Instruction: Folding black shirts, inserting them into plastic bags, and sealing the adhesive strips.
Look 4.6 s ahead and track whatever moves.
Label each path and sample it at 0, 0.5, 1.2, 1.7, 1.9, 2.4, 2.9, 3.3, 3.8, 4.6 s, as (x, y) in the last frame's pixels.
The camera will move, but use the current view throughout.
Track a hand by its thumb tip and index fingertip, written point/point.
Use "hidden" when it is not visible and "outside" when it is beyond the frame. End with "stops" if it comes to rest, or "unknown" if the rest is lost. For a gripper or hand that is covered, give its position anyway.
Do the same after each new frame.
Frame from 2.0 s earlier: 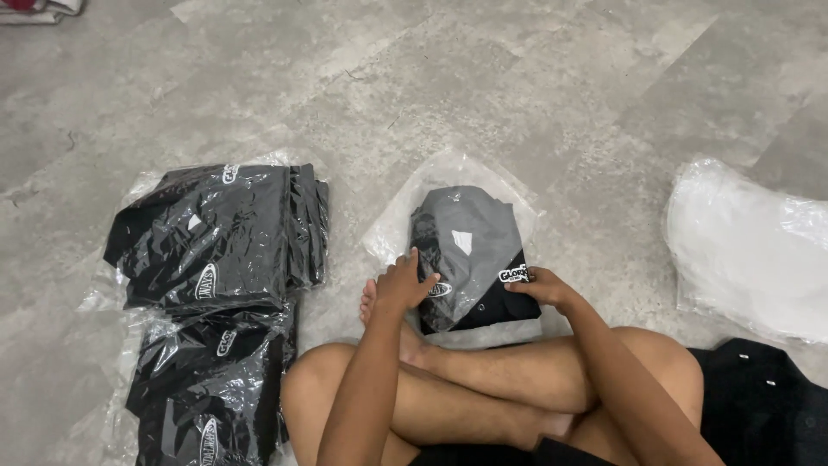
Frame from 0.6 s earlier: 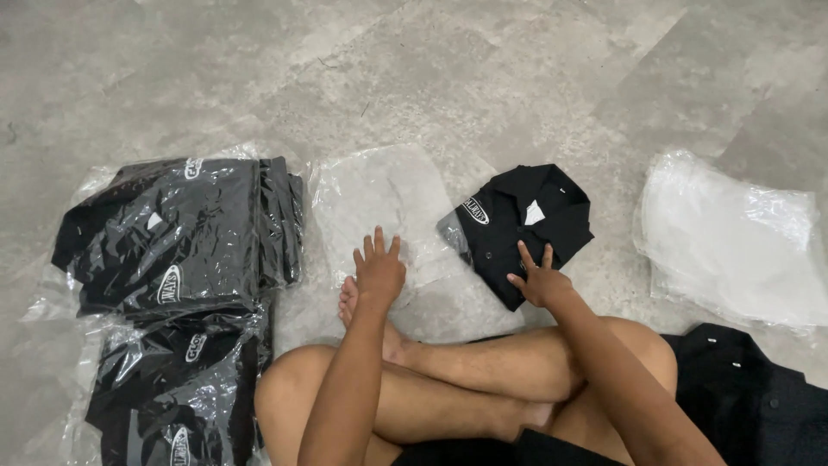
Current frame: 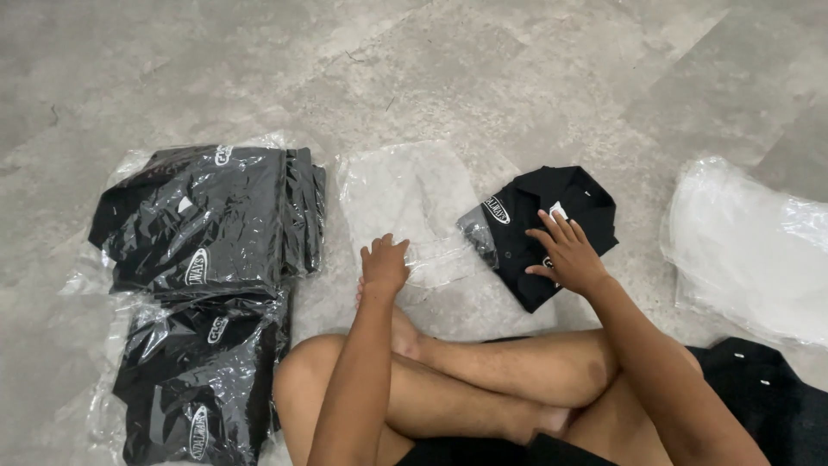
folded black shirt: (543, 233) (588, 242) (582, 251) (562, 269) (565, 268) (561, 272) (568, 269) (550, 278) (552, 276) (563, 282)
clear plastic bag: (413, 215) (416, 205) (412, 201) (412, 206) (429, 192) (429, 192) (429, 192) (429, 192) (429, 192) (439, 200)
left hand: (405, 268)/(404, 243) (414, 268)/(399, 237) (421, 275)/(407, 243) (459, 292)/(463, 281) (481, 284)/(480, 270) (482, 262)/(472, 248) (519, 302)/(497, 294) (507, 284)/(481, 255) (496, 264)/(476, 248) (464, 279)/(453, 262)
right hand: (527, 274)/(528, 233) (524, 254)/(551, 232) (514, 257)/(539, 234) (535, 223)/(538, 205) (537, 232)/(544, 211) (546, 244)/(548, 235) (554, 253)/(554, 225) (540, 262)/(524, 241) (517, 303)/(511, 238) (525, 300)/(510, 243)

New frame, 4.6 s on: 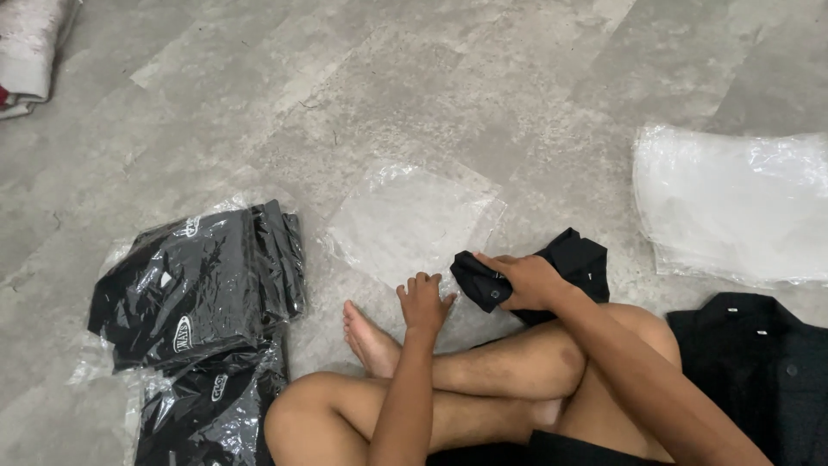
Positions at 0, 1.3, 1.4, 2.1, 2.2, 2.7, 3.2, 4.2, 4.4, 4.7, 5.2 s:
folded black shirt: (536, 277) (516, 273) (522, 266) (511, 263) (512, 263) (506, 265) (496, 258) (459, 259) (460, 267) (458, 263) (469, 266)
clear plastic bag: (414, 225) (414, 227) (406, 223) (429, 218) (432, 219) (437, 225) (435, 218) (424, 214) (430, 215) (425, 213) (427, 224)
left hand: (451, 295)/(438, 281) (435, 268)/(428, 271) (446, 270)/(437, 273) (460, 277)/(452, 280) (461, 278)/(453, 281) (443, 279)/(432, 276) (449, 291)/(443, 299) (416, 275)/(411, 282) (418, 273)/(409, 277) (412, 273)/(400, 277) (407, 269)/(399, 283)
right hand: (504, 302)/(479, 252) (481, 297)/(468, 248) (480, 286)/(476, 236) (465, 275)/(484, 219) (468, 273)/(481, 223) (480, 298)/(484, 252) (467, 301)/(472, 247) (491, 257)/(507, 255) (496, 270)/(513, 260) (496, 262)/(507, 257) (498, 265)/(500, 248)

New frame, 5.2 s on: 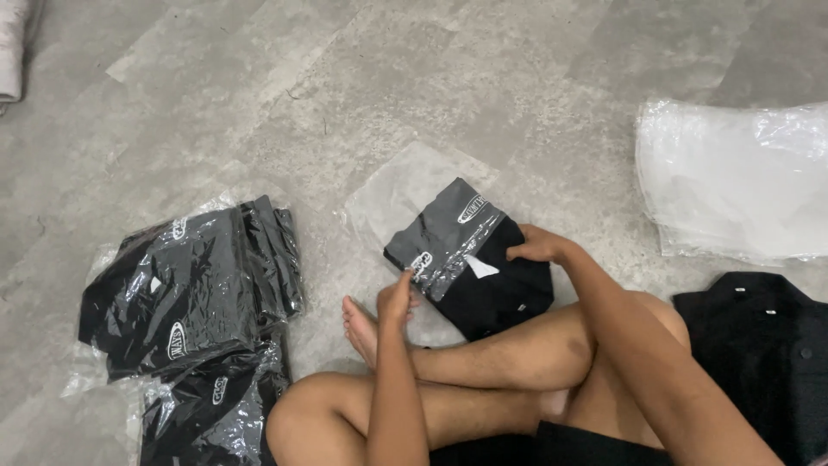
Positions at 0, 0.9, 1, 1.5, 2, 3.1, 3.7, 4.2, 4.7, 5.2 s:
folded black shirt: (472, 259) (570, 260) (569, 258) (580, 246) (593, 254) (588, 252) (577, 259) (563, 272) (540, 272) (562, 265)
clear plastic bag: (427, 216) (459, 262) (457, 261) (403, 220) (464, 241) (412, 224) (401, 215) (393, 203) stops
left hand: (407, 267)/(402, 280) (385, 240)/(363, 231) (388, 247)/(369, 239) (350, 214)/(351, 211) (425, 307)/(426, 311) (418, 294)/(395, 278) (432, 280)/(424, 259) (496, 305)/(486, 309) (476, 282)/(453, 272) (466, 270)/(456, 255)
right hand: (503, 256)/(505, 237) (610, 233)/(603, 220) (608, 231)/(602, 220) (565, 198)/(578, 172) (580, 189)/(522, 214) (554, 212)/(577, 187) (548, 225)/(560, 212) (524, 247)/(521, 231) (488, 312)/(481, 242) (522, 280)/(507, 230)

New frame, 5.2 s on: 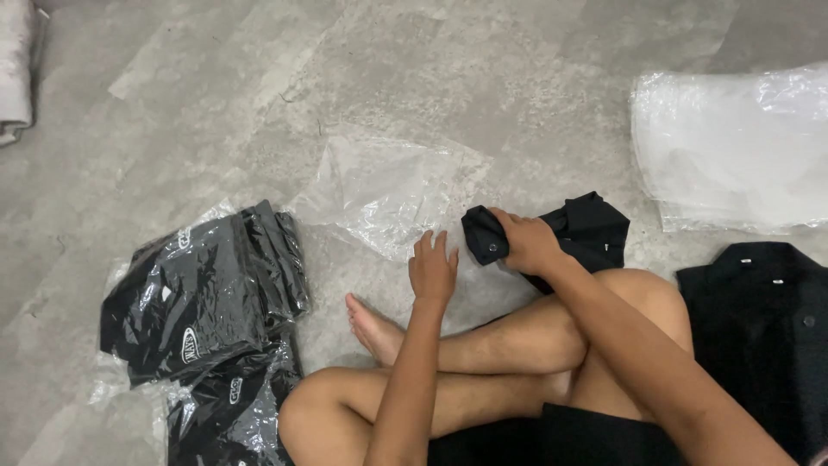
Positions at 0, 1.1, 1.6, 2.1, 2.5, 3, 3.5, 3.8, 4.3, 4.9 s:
folded black shirt: (549, 239) (527, 245) (530, 240) (529, 235) (513, 230) (512, 231) (465, 236) stops
clear plastic bag: (382, 197) (408, 192) (417, 197) (425, 198) (434, 210) (441, 215) (415, 189) (416, 191) (425, 192) (437, 196)
left hand: (454, 250)/(445, 237) (439, 255)/(438, 251) (460, 261)/(463, 250) (475, 271)/(479, 264) (462, 265)/(456, 261) (451, 270)/(453, 286) (411, 256)/(404, 258) (399, 252)/(386, 254) (399, 255)/(402, 256) (408, 248)/(407, 252)
right hand: (509, 257)/(492, 208) (489, 269)/(465, 224) (485, 244)/(489, 235) (471, 243)/(483, 189) (480, 258)/(489, 211) (500, 225)/(546, 189) (492, 230)/(516, 211) (504, 210)/(522, 208) (514, 192)/(514, 189) (521, 227)/(523, 226)

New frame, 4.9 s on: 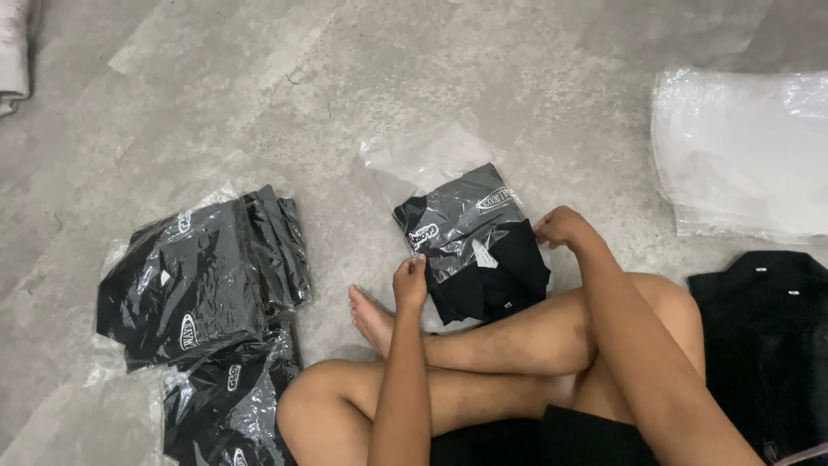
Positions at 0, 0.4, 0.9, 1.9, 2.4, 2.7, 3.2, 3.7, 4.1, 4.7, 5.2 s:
folded black shirt: (474, 245) (477, 246) (477, 243) (476, 243) (475, 246) (477, 238) (477, 242) (476, 248) (476, 226) (470, 219) (462, 216)
clear plastic bag: (448, 199) (458, 202) (462, 199) (457, 197) (455, 203) (471, 216) (472, 227) (477, 246) (478, 232) (474, 235) (467, 229)
left hand: (420, 256)/(417, 259) (419, 261)/(419, 260) (422, 261)/(421, 263) (424, 260)/(421, 265) (432, 260)/(425, 267) (442, 273)/(429, 275) (439, 276)/(430, 276) (443, 293)/(437, 294) (444, 294)/(442, 298) (441, 300)/(437, 300) (406, 280)/(405, 244)
right hand: (537, 234)/(539, 233) (555, 212)/(559, 219) (564, 228)/(565, 229) (530, 221)/(538, 216) (514, 228)/(523, 214) (545, 253)/(547, 249) (534, 246)/(544, 247) (534, 259)/(540, 256) (533, 263)/(543, 259) (532, 264)/(536, 256) (515, 239)/(524, 240)

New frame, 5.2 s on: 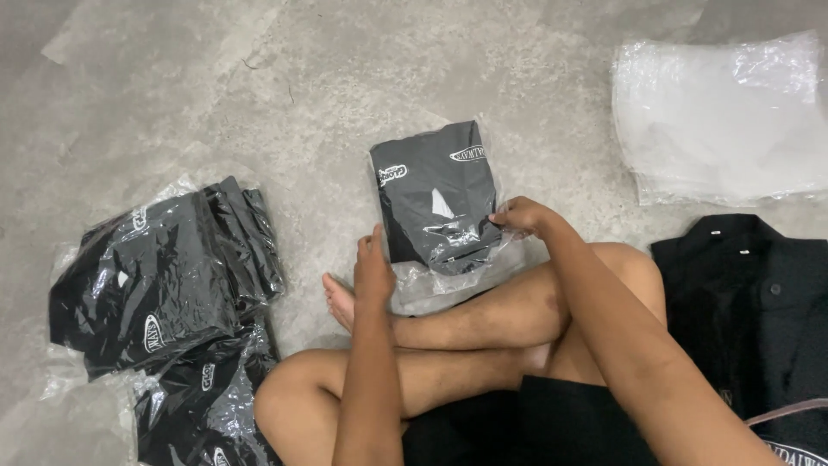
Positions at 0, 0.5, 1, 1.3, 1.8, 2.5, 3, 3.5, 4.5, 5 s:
folded black shirt: (437, 197) (450, 216) (457, 237) (453, 240) (444, 220) (448, 224) (456, 242) (464, 239) (465, 239) (470, 234)
clear plastic bag: (442, 210) (450, 219) (453, 226) (451, 230) (444, 216) (448, 222) (456, 240) (464, 237) (465, 237) (470, 233)
left hand: (384, 262)/(381, 227) (388, 228)/(392, 227) (381, 202)/(369, 202) (383, 178)/(363, 172) (365, 177)/(369, 178) (368, 180)/(371, 182) (383, 211)/(385, 204) (427, 174)/(427, 163) (429, 167)/(430, 163) (418, 183)/(417, 174)
right hand: (490, 218)/(498, 219) (545, 159)/(513, 175) (484, 167)/(493, 165) (468, 142)/(484, 119) (483, 137)/(478, 134) (487, 138)/(487, 138) (494, 169)/(476, 169) (479, 174)/(477, 172) (484, 160)/(479, 162) (489, 174)/(485, 173)

